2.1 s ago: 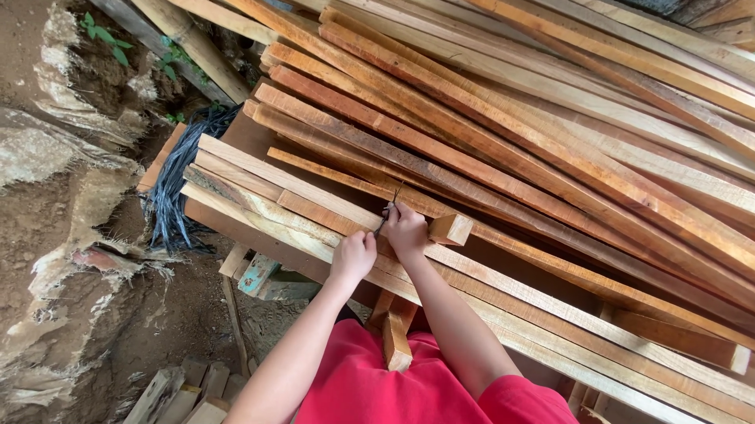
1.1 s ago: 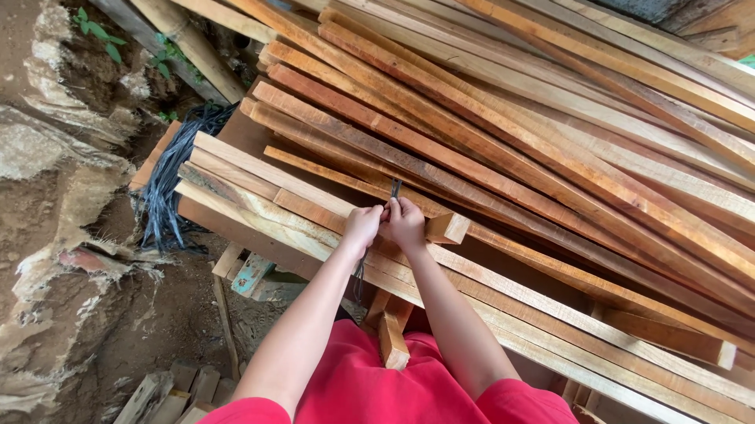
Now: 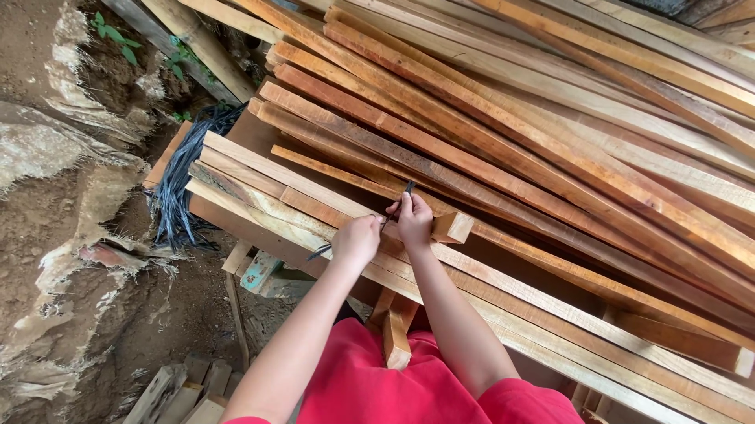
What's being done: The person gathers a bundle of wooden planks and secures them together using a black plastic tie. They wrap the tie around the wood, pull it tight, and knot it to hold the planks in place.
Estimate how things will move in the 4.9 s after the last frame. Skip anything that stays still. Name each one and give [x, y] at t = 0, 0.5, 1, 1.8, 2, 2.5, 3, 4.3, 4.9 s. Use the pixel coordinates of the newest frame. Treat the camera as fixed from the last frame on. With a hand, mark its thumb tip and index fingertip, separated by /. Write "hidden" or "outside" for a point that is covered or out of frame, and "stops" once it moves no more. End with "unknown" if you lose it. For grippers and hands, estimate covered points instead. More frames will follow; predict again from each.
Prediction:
left hand: [380, 221]/[378, 233] [379, 231]/[378, 238] [381, 226]/[378, 235] [389, 227]/[386, 238] [386, 233]/[385, 244] [388, 230]/[385, 239] [387, 233]/[389, 248] [384, 237]/[387, 254] [388, 229]/[375, 237]
right hand: [407, 193]/[396, 200] [402, 191]/[392, 200] [405, 188]/[396, 198] [407, 186]/[396, 196] [411, 188]/[400, 195] [414, 185]/[402, 190] [410, 183]/[401, 189] [409, 189]/[399, 196] [388, 221]/[390, 219]

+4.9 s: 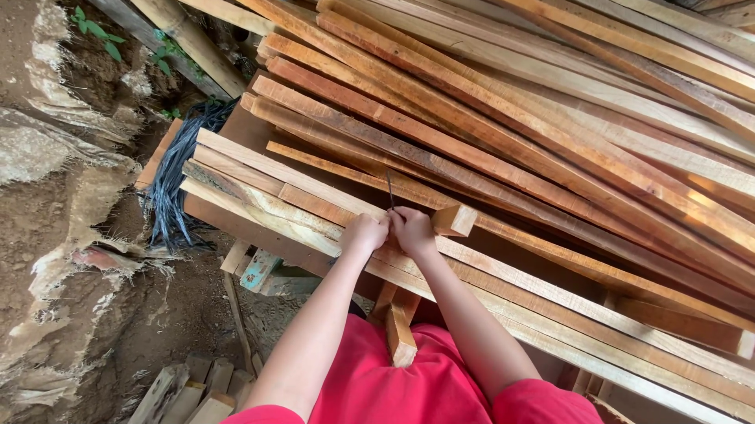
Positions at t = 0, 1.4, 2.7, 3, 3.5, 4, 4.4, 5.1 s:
left hand: [389, 223]/[375, 231] [384, 227]/[383, 238] [391, 221]/[387, 241] stops
right hand: [388, 214]/[390, 212] [393, 205]/[389, 207] [393, 213]/[388, 212] [392, 211]/[391, 210] [398, 201]/[392, 207] [395, 214]/[389, 213] [396, 199]/[391, 208] [395, 181]/[388, 191]

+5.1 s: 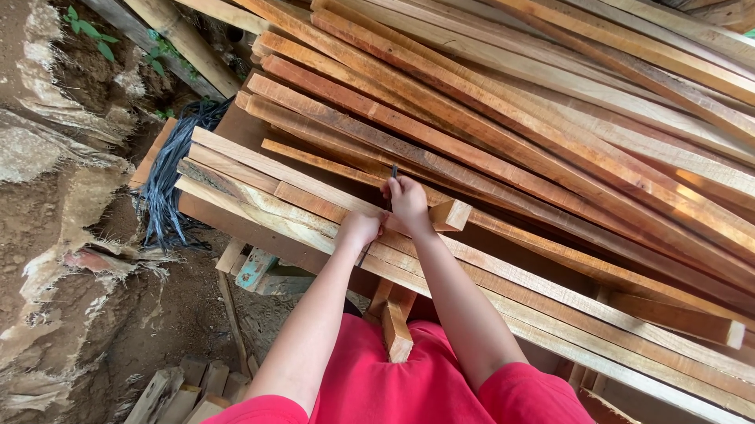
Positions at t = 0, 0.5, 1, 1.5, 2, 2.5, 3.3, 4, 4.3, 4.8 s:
left hand: [384, 222]/[383, 239] [382, 218]/[381, 235] [382, 220]/[381, 236] [381, 223]/[379, 238] [380, 200]/[384, 217] [380, 226]/[376, 244] [378, 229]/[378, 245] [378, 223]/[380, 241] [376, 229]/[375, 244] [359, 176]/[358, 192]
right hand: [389, 179]/[382, 189] [387, 208]/[386, 204] [382, 205]/[387, 211] [386, 202]/[390, 208] [385, 205]/[389, 210] [388, 205]/[393, 211] [389, 190]/[383, 195] [394, 194]/[388, 198] [391, 190]/[384, 195] [384, 197]/[386, 199]

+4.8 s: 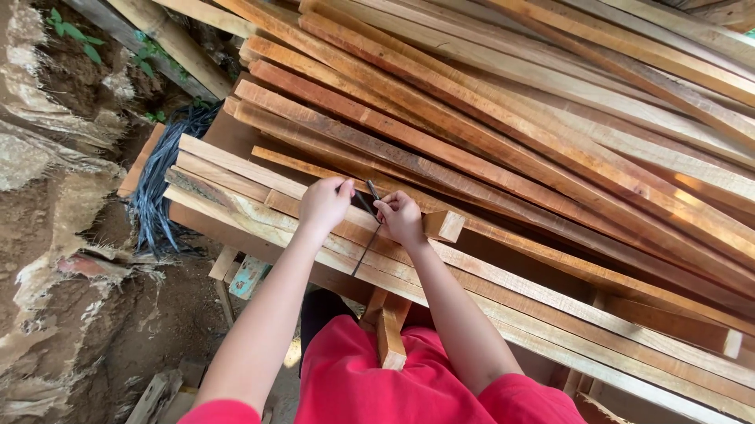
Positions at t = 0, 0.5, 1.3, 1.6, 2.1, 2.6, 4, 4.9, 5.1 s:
left hand: [352, 184]/[351, 200] [339, 193]/[337, 202] [374, 226]/[373, 224] [374, 225]/[371, 226] [372, 227]/[374, 240] [373, 234]/[374, 251] [356, 181]/[361, 183] [368, 210]/[370, 207] [367, 220]/[368, 219]
right hand: [377, 203]/[380, 205] [374, 213]/[372, 205] [389, 194]/[389, 186] [378, 215]/[377, 209] [380, 207]/[382, 205] [382, 205]/[378, 207] stops

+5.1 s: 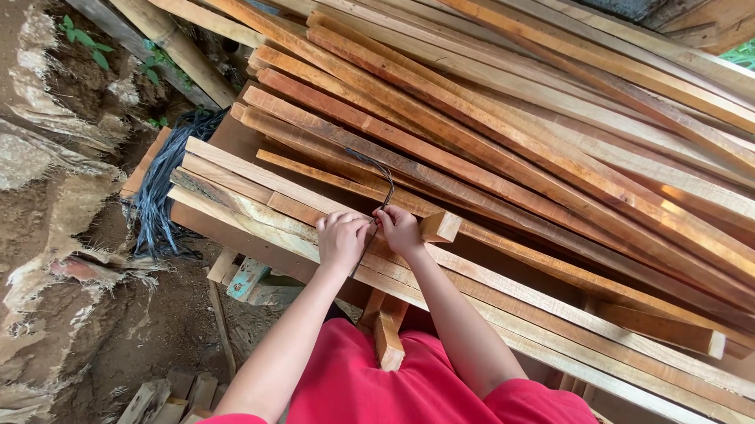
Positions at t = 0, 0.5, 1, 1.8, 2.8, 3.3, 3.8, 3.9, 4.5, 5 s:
left hand: [368, 226]/[368, 226] [374, 223]/[372, 221] [375, 223]/[375, 223] [375, 217]/[373, 217] [387, 201]/[383, 201] [377, 258]/[357, 227] [381, 261]/[357, 227] [381, 262]/[356, 226] [388, 288]/[358, 230] [348, 280]/[353, 235]
right hand: [381, 213]/[376, 216] [382, 217]/[388, 209] [384, 219]/[377, 217] [381, 222]/[381, 223] [382, 244]/[390, 248] [373, 219]/[379, 223] [376, 214]/[378, 224] [373, 219]/[379, 228] [379, 222]/[381, 213] [376, 234]/[378, 214]

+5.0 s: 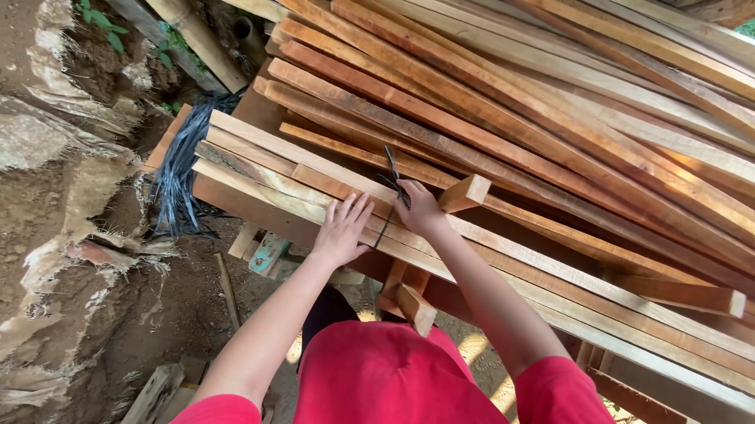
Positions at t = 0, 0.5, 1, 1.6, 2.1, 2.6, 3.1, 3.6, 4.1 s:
black plastic tie: hidden hidden hidden hidden [221, 135] [267, 139] [394, 208] [516, 273] [559, 287]
left hand: [367, 249]/[372, 204] [285, 214]/[275, 190] [180, 159]/[178, 153] [185, 160]/[185, 158] [166, 152]/[174, 156] [210, 147]/[218, 149] [366, 204]/[370, 200] [482, 267]/[478, 255] [502, 314]/[516, 263]
right hand: [395, 201]/[397, 182] [281, 186]/[280, 174] [173, 150]/[169, 144] [186, 142]/[209, 137] [212, 116]/[222, 103] [262, 138]/[261, 125] [397, 218]/[392, 205] [518, 286]/[506, 273] [556, 291]/[547, 291]

